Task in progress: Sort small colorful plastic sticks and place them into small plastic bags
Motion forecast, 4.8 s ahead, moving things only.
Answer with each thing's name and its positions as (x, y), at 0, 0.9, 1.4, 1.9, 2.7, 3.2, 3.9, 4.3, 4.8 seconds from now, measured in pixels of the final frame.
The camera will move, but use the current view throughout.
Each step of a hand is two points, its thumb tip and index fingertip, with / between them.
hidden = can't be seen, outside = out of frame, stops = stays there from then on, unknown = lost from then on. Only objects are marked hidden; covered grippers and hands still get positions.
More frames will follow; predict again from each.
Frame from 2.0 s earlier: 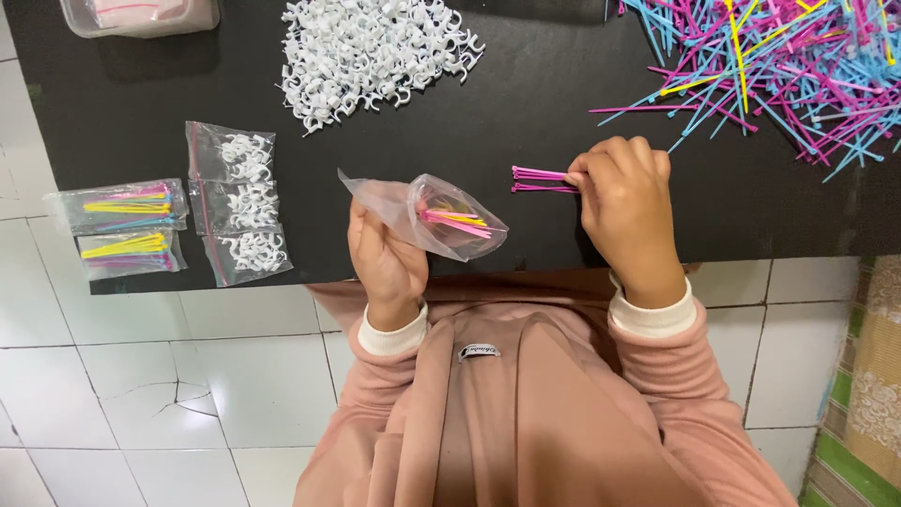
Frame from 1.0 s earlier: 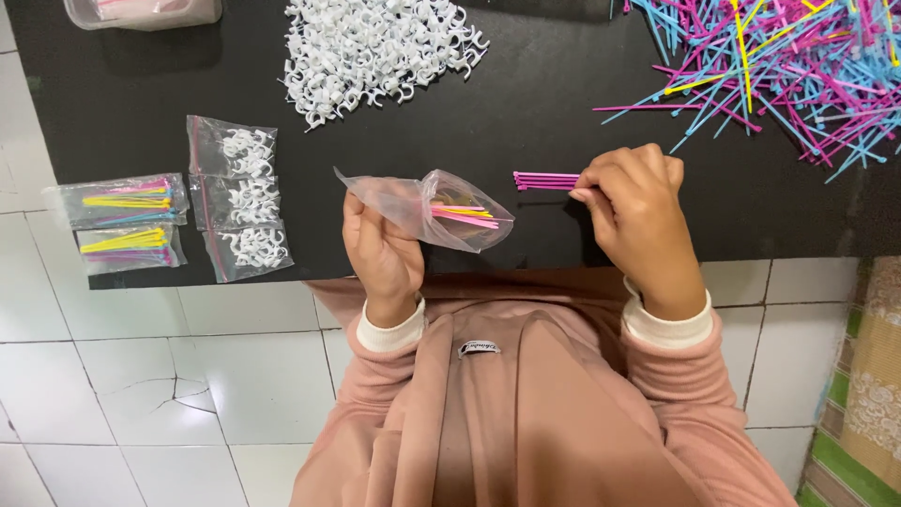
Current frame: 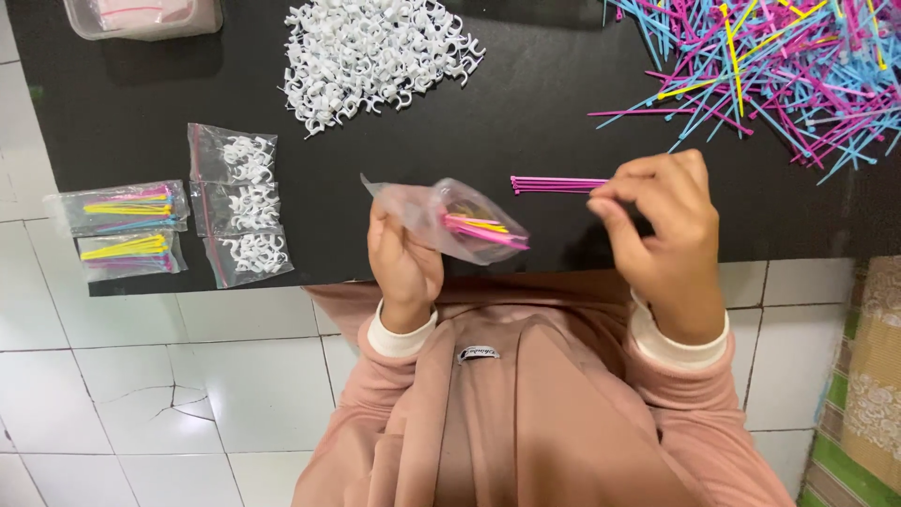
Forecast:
clear plastic bag of sticks: (448, 220) (428, 217) (427, 215) (452, 209) (429, 215) (434, 215) (466, 212) (470, 216) (422, 215)
magenta plastic stick: (558, 190) (558, 190) (558, 188) (557, 211) hidden hidden hidden hidden hidden
magenta plastic stick: hidden hidden hidden (558, 189) (558, 189) (559, 186) (516, 217) (496, 224) hidden
left hand: (389, 204)/(399, 206) (370, 205)/(378, 202) (369, 204)/(376, 201) (370, 206)/(383, 203) (374, 200)/(384, 200) (376, 203)/(381, 199) (388, 203)/(403, 199) (399, 202)/(412, 199) (381, 202)/(392, 195)
right hand: (594, 195)/(594, 196) (566, 191)/(579, 189) (574, 184)/(579, 192) (592, 207)/(598, 209) (568, 193)/(583, 179) (573, 186)/(581, 192) (563, 209)/(564, 223) (538, 225)/(534, 225) (565, 199)/(579, 193)

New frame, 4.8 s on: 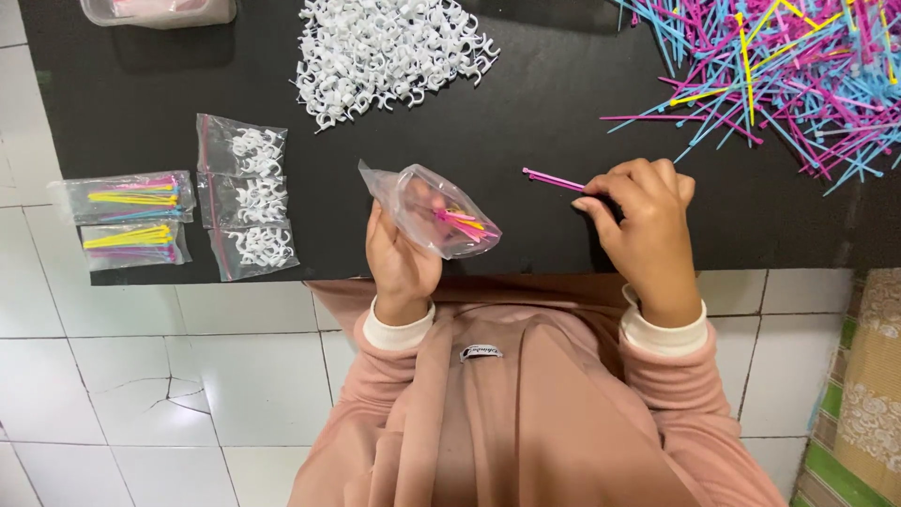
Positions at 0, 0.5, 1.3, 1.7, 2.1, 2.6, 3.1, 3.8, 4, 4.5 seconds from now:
clear plastic bag of sticks: (431, 211) (442, 218) (483, 218) (443, 208) (442, 210) (462, 205) (489, 218) (499, 201) (495, 215) (464, 222)
light pink plastic stick: (566, 182) (562, 188) (517, 228) hidden hidden hidden hidden hidden hidden hidden
magenta plastic stick: (570, 186) (570, 186) (570, 186) (570, 186) (563, 186) (610, 202) (509, 261) hidden hidden hidden
left hand: (391, 197)/(402, 191) (383, 201)/(389, 197) (411, 195)/(422, 193) (387, 196)/(395, 195) (384, 201)/(386, 196) (390, 208)/(393, 203) (417, 212)/(431, 208) (462, 232)/(472, 207) (502, 246)/(495, 220) (456, 235)/(454, 233)
right hand: (576, 200)/(590, 194) (591, 189)/(601, 198) (567, 219)/(553, 223) (586, 193)/(594, 185) (582, 182)/(590, 193) (635, 189)/(633, 202) (549, 234)/(553, 231) (522, 228)/(522, 222) (507, 238)/(512, 235) (578, 206)/(576, 190)

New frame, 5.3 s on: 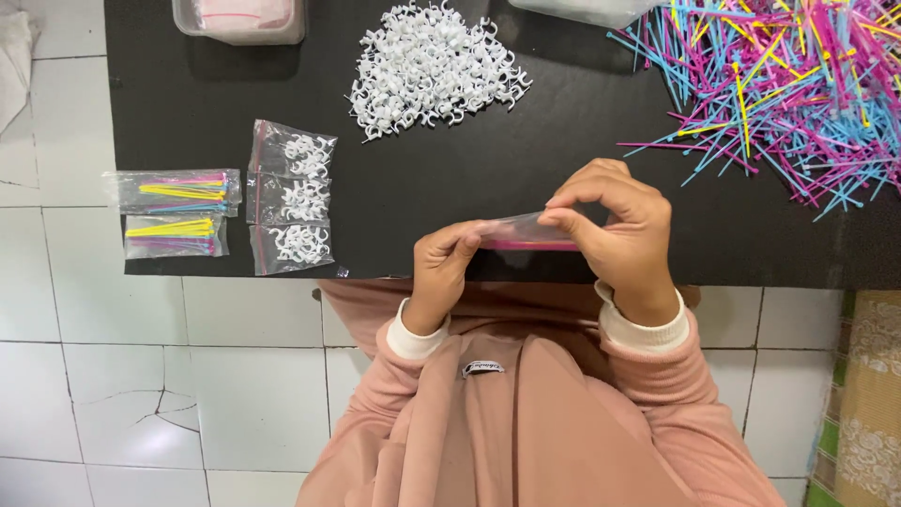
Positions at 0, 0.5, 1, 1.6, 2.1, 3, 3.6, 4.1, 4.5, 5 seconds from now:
clear plastic bag of sticks: (527, 231) (476, 195) (503, 183) (497, 178) (485, 156) (452, 140) (460, 158) (459, 138) (493, 161) (484, 158)
left hand: (480, 229)/(498, 223) (418, 206)/(440, 200) (457, 203)/(396, 155) (453, 175)/(452, 173) (430, 153)/(432, 140) (449, 180)/(446, 169) (444, 190)/(441, 179) (448, 187)/(444, 172) (473, 205)/(467, 192) (468, 203)/(467, 191)
right hand: (535, 210)/(549, 208) (597, 202)/(588, 163) (544, 184)/(551, 180) (521, 182)/(526, 170) (508, 179)/(519, 173) (455, 189)/(468, 179) (452, 195)/(466, 184) (452, 192)/(463, 182) (463, 167)/(472, 165) (505, 117)/(507, 111)

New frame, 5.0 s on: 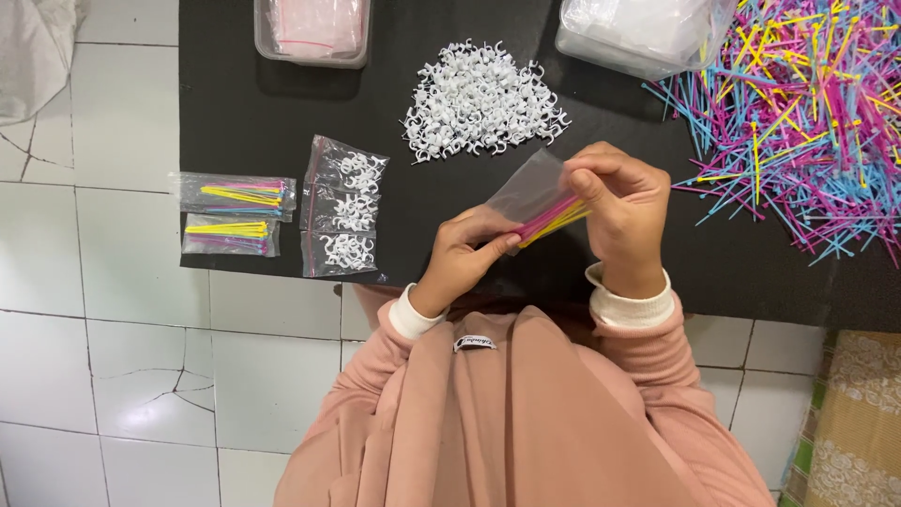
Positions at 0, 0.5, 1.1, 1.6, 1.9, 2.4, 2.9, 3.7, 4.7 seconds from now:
clear plastic bag of sticks: (541, 201) (543, 207) (510, 187) (537, 187) (534, 190) (520, 194) (516, 182) (491, 179) (553, 219)
left hand: (520, 237)/(520, 226) (524, 242)/(525, 234) (509, 224)/(509, 209) (489, 212)/(488, 199) (489, 216)/(488, 199) (485, 214)/(490, 198) (488, 210)/(501, 178) (502, 213)/(496, 169) (523, 234)/(532, 213)
right hand: (566, 173)/(567, 167) (544, 176)/(549, 174) (526, 234)/(527, 193) (521, 218)/(524, 206) (513, 226)/(519, 209) (520, 226)/(525, 212) (506, 212)/(519, 197) (488, 239)/(492, 186) (581, 193)/(591, 182)

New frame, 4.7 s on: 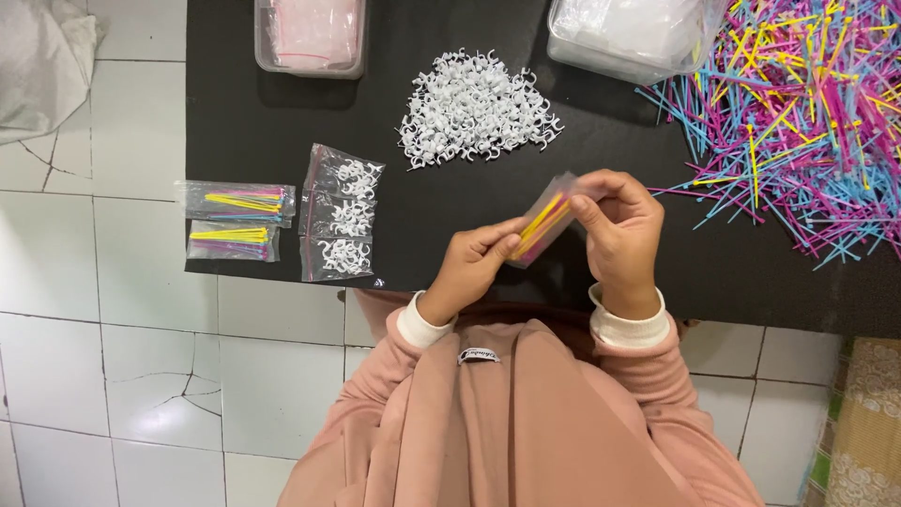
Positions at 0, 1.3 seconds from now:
clear plastic bag of sticks: (546, 221) (397, 261)
left hand: (517, 236)/(526, 215) (382, 250)/(375, 244)
right hand: (574, 194)/(584, 183) (400, 287)/(402, 268)

